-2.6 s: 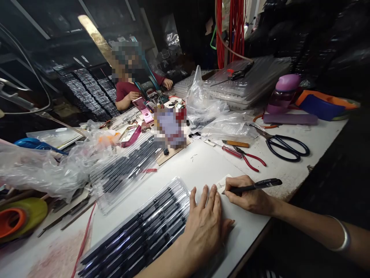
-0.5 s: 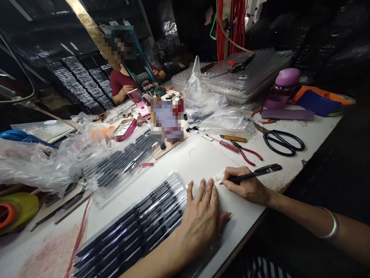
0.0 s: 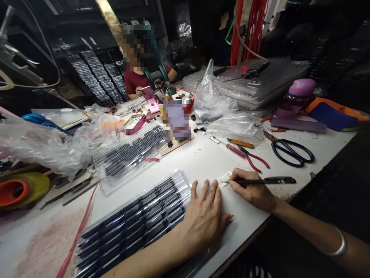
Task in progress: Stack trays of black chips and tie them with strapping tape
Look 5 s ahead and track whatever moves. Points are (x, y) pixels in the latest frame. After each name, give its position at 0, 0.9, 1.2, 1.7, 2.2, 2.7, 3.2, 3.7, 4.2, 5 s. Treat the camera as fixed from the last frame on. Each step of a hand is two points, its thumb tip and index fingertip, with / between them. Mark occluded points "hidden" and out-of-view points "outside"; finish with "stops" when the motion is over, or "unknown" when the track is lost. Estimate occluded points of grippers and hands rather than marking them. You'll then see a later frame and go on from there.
black pen: (261, 181) (262, 197) (265, 197) (261, 196) (263, 197) (262, 197) (265, 198) (271, 193) (275, 179) (263, 164)
right hand: (230, 181)/(235, 187) (230, 183)/(231, 188) (231, 183)/(232, 187) (231, 183)/(232, 188) (231, 183)/(232, 188) (232, 183)/(232, 187) (233, 182)/(232, 187) (235, 176)/(234, 177) (239, 179)/(240, 177) (231, 170)/(233, 172)

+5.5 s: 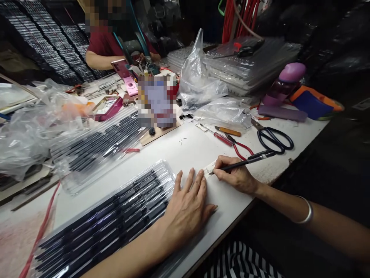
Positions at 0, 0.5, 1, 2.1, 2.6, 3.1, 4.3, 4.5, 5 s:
black pen: (243, 163) (242, 169) (242, 169) (242, 171) (244, 159) (245, 169) (244, 171) (245, 171) (248, 158)
right hand: (214, 170)/(219, 175) (212, 172)/(217, 178) (213, 173)/(217, 179) (214, 173)/(220, 179) (215, 167)/(221, 173) (216, 172)/(220, 178) (216, 171)/(224, 177) (216, 170)/(223, 176) (219, 161)/(219, 161)

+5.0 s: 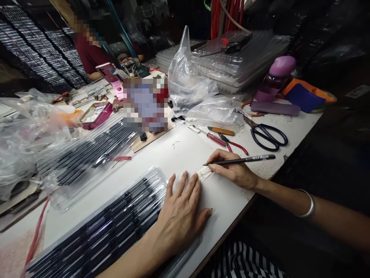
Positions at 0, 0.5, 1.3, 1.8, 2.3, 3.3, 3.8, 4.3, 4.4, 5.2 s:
black pen: (240, 161) (236, 166) (237, 177) (238, 176) (239, 172) (239, 173) (242, 169) (241, 172) (242, 172) (244, 162)
right hand: (212, 165)/(211, 166) (211, 175)/(215, 179) (209, 179)/(215, 184) (211, 177)/(216, 183) (211, 176)/(217, 181) (211, 174)/(218, 180) (215, 173)/(220, 178) (213, 173)/(220, 179) (214, 174)/(221, 179) (217, 170)/(223, 174)

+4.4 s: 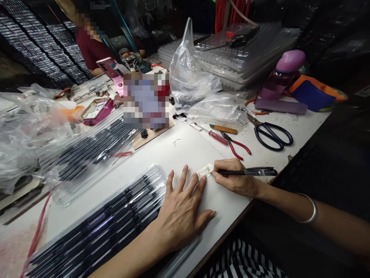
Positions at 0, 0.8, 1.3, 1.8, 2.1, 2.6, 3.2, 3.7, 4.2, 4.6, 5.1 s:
black pen: (245, 172) (247, 162) (247, 170) (247, 170) (246, 170) (247, 170) (248, 170) (248, 163) (209, 132) stops
left hand: (215, 212)/(207, 178) (214, 212)/(207, 178) (213, 212)/(207, 178) (214, 212)/(208, 178) (214, 212)/(207, 178) (215, 211)/(207, 178) (215, 212)/(206, 177) (215, 212)/(207, 178) (213, 214)/(209, 184) (156, 236)/(151, 205) outside
right hand: (215, 173)/(222, 179) (218, 169)/(224, 174) (216, 171)/(223, 177) (218, 172)/(224, 177) (216, 169)/(223, 175) (216, 170)/(223, 175) (218, 170)/(225, 176) (218, 169)/(226, 174) (206, 151)/(208, 150) (209, 166)/(209, 169) (213, 171)/(213, 174)

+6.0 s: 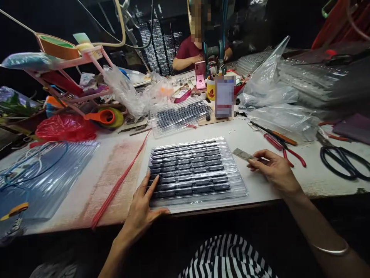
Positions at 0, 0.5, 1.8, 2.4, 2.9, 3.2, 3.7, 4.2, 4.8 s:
small white paper label: (244, 155) (251, 140) (210, 173) stops
clear plastic chip tray lid: (192, 171) (193, 167) (185, 164) (186, 163) (189, 172) (190, 172) (192, 171) (191, 171) (188, 172)
left hand: (167, 205)/(158, 176) (168, 202)/(156, 173) (150, 196)/(142, 174) (154, 197)/(145, 174) (151, 179)/(147, 164) (164, 164)/(156, 154) (166, 166)/(164, 153) (171, 165)/(168, 154) (179, 171)/(177, 157)
right hand: (248, 160)/(252, 158) (256, 142)/(257, 147) (217, 192)/(211, 173) (218, 191)/(213, 171) (247, 154)/(240, 145) (220, 163)/(217, 148) (209, 165)/(208, 148) (207, 157)/(203, 147) (208, 174)/(212, 155)

